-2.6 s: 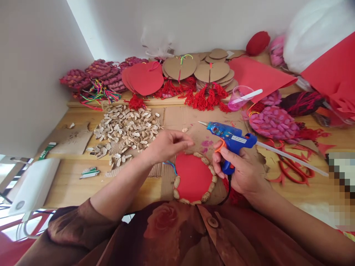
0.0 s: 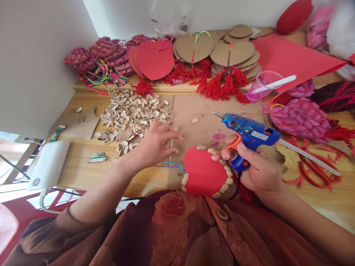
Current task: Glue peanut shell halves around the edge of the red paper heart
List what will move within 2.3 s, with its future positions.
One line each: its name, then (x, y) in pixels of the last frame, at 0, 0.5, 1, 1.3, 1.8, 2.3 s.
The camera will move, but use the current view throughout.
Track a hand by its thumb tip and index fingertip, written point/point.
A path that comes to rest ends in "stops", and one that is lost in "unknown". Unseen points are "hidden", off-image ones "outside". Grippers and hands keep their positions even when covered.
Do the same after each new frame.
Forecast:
left hand: (178, 149)/(183, 141) (160, 120)/(161, 120) (150, 134)/(147, 139) (141, 134)/(144, 132) (159, 134)/(157, 124) (158, 135)/(155, 125)
right hand: (237, 143)/(230, 142) (234, 138)/(231, 139) (228, 143)/(227, 143) (231, 141)/(230, 144) stops

